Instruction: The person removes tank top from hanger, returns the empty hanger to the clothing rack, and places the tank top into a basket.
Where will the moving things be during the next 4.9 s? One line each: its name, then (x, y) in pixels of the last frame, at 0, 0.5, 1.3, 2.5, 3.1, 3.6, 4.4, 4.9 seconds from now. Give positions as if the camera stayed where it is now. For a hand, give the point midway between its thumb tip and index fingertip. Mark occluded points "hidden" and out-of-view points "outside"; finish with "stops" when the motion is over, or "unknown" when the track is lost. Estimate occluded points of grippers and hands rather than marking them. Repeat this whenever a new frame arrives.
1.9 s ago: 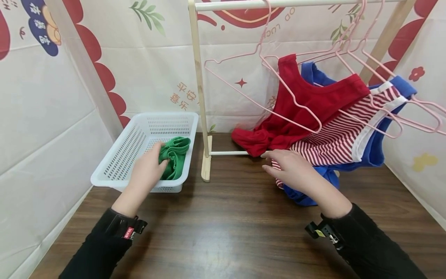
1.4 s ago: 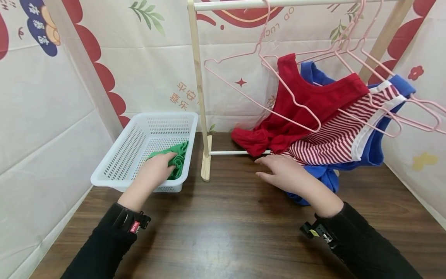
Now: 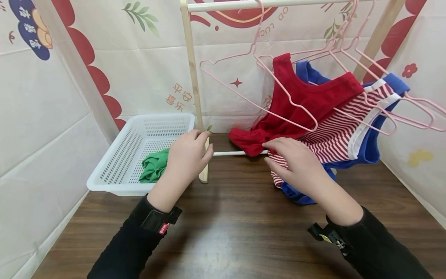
red tank top: (298, 107) (298, 107) (298, 107) (294, 108) (288, 102) (289, 102) (290, 118) (284, 128)
pink wire hanger: (334, 81) (334, 81) (334, 81) (324, 83) (315, 68) (318, 71) (316, 95) (304, 110)
left hand: (216, 139) (227, 139) (222, 143) (215, 143) stops
right hand: (272, 153) (312, 132) (360, 97) (356, 95) (352, 84) (358, 92) (361, 118) (351, 131)

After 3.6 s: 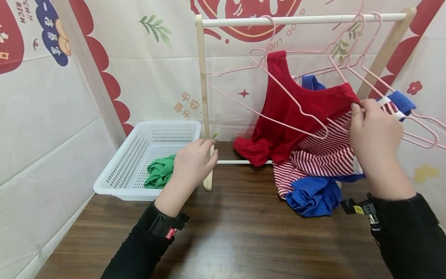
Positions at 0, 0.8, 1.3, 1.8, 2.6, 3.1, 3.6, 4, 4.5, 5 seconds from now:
red tank top: (296, 113) (297, 129) (291, 138) (285, 146) (279, 151) (270, 154) (263, 159) (259, 163) (258, 166) (257, 166)
pink wire hanger: (326, 84) (323, 106) (312, 122) (300, 132) (284, 146) (276, 152) (268, 157) (264, 159) (258, 161) (257, 159)
left hand: (222, 147) (221, 149) (220, 150) (219, 151) (224, 151) (229, 148) (227, 149) (224, 158) (216, 171) (214, 174)
right hand: (366, 105) (368, 131) (358, 143) (348, 148) (329, 159) (320, 165) (316, 171) (313, 174) (308, 172) (312, 169)

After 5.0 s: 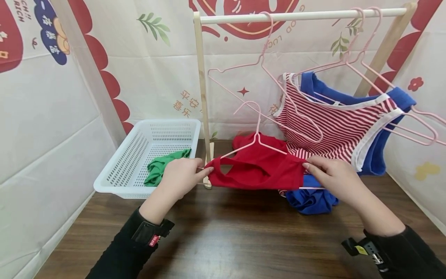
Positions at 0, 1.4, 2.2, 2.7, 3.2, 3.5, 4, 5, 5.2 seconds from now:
red tank top: (256, 164) (249, 150) (249, 152) (247, 150) (249, 147) (252, 147) (255, 155) (261, 167) (260, 166)
pink wire hanger: (256, 157) (250, 125) (263, 137) (271, 137) (282, 138) (294, 131) (280, 142) (272, 150) (271, 150)
left hand: (213, 172) (196, 139) (210, 141) (200, 132) (190, 129) (195, 132) (210, 144) (209, 156) (206, 154)
right hand: (311, 167) (306, 135) (294, 132) (302, 135) (317, 141) (323, 140) (315, 144) (303, 145) (302, 145)

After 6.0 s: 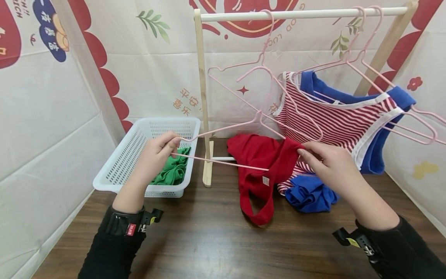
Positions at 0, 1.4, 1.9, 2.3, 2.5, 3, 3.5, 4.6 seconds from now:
pink wire hanger: (252, 141) (223, 136) (225, 136) (230, 140) (238, 144) (250, 146) (277, 133) (352, 93)
left hand: (187, 143) (160, 144) (162, 144) (166, 146) (174, 148) (185, 148) (186, 143) (205, 158)
right hand: (306, 151) (320, 155) (314, 159) (309, 157) (303, 160) (318, 164) (342, 157) (399, 151)

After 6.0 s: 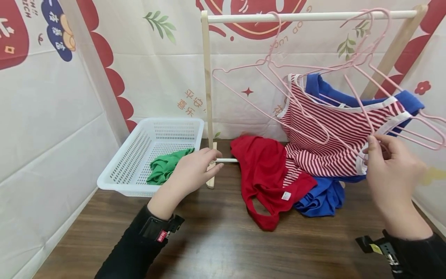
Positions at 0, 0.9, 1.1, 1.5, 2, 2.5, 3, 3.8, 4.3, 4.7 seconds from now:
pink wire hanger: (332, 98) (301, 87) (297, 86) (293, 93) (292, 94) (297, 94) stops
left hand: (229, 162) (235, 163) (236, 162) (237, 163) (237, 164) (243, 169) (254, 186) (261, 206) (265, 201) (264, 208)
right hand: (381, 134) (352, 109) (348, 108) (344, 110) (346, 112) (344, 122) (332, 146) (307, 176) (302, 185) (303, 186)

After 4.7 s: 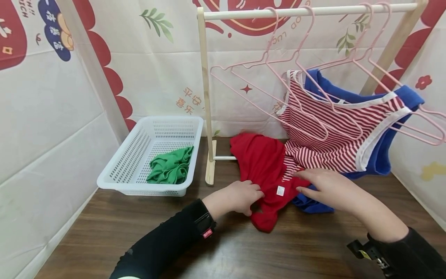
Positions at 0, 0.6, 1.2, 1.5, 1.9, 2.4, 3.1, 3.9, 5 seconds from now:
red tank top: (266, 176) (259, 183) (256, 164) (256, 158) (248, 149) (245, 154) (243, 153) stops
left hand: (263, 206) (256, 206) (254, 163) (249, 144) (242, 128) (246, 131) (255, 153) (247, 154) (236, 139)
right hand: (303, 183) (302, 182) (302, 176) (301, 175) (296, 173) (292, 168) (283, 169) (284, 172) (294, 161)

